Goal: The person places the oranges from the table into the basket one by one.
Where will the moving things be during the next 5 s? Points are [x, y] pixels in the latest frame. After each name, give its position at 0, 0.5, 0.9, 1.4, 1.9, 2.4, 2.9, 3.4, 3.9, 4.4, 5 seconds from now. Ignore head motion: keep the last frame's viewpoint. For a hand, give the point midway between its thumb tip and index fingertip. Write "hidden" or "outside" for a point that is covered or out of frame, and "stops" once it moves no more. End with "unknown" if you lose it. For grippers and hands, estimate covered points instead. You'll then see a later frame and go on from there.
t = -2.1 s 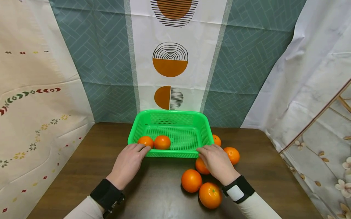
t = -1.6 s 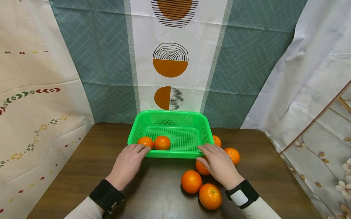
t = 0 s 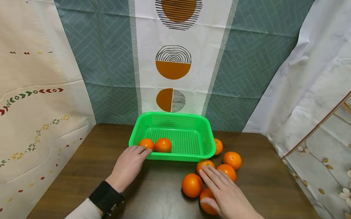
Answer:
right hand: [200, 187] [200, 197] [200, 201] [200, 203] [200, 202] [200, 202] [200, 202] [200, 202] [200, 202] [198, 202] [198, 200]

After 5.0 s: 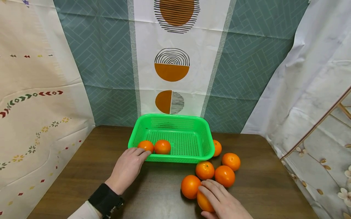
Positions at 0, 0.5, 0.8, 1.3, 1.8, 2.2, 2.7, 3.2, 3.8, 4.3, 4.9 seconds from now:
orange: [208, 199] [210, 190] [208, 179] [204, 163] [199, 153] [192, 144] [189, 139] [186, 140] [185, 145] [184, 147] [182, 148]
right hand: [197, 200] [197, 191] [196, 181] [194, 165] [191, 153] [184, 143] [180, 138] [178, 139] [176, 145] [175, 147] [174, 148]

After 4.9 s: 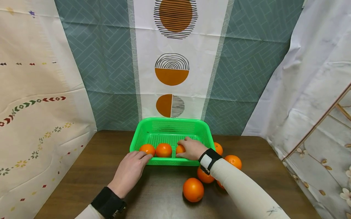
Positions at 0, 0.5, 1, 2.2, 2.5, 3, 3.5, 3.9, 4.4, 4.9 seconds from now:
right hand: [175, 150] [175, 151] [175, 150] [175, 149] [174, 149] [174, 149] [174, 147] [175, 148] [175, 151] [176, 158]

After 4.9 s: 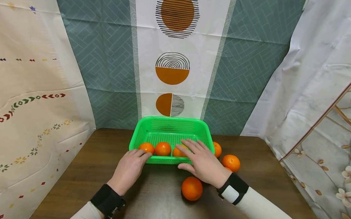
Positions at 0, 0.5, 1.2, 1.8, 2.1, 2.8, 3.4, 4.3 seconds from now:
right hand: [176, 157] [177, 168] [180, 181] [180, 186] [180, 186] [179, 189] [178, 193] [179, 194]

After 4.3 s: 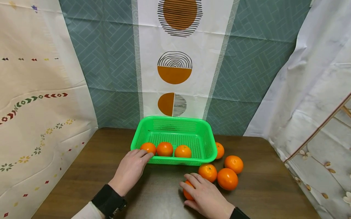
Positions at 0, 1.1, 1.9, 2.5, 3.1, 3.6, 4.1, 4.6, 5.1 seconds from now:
orange: [193, 190] [193, 189] [193, 189] [193, 189] [192, 186] [194, 174] [198, 160] [201, 150] [202, 143]
right hand: [180, 195] [182, 194] [182, 195] [182, 194] [180, 191] [182, 177] [186, 162] [192, 151] [192, 144]

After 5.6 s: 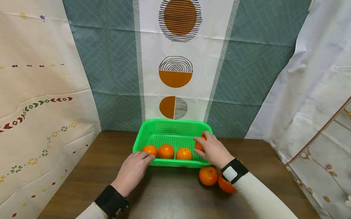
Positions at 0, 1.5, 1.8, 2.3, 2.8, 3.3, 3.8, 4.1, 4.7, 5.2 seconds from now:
orange: [202, 145] [200, 153] [199, 155] [198, 156] [200, 155] stops
right hand: [192, 146] [192, 155] [190, 156] [190, 158] [190, 155] [195, 151] [200, 156] [202, 160] [211, 173] [217, 181]

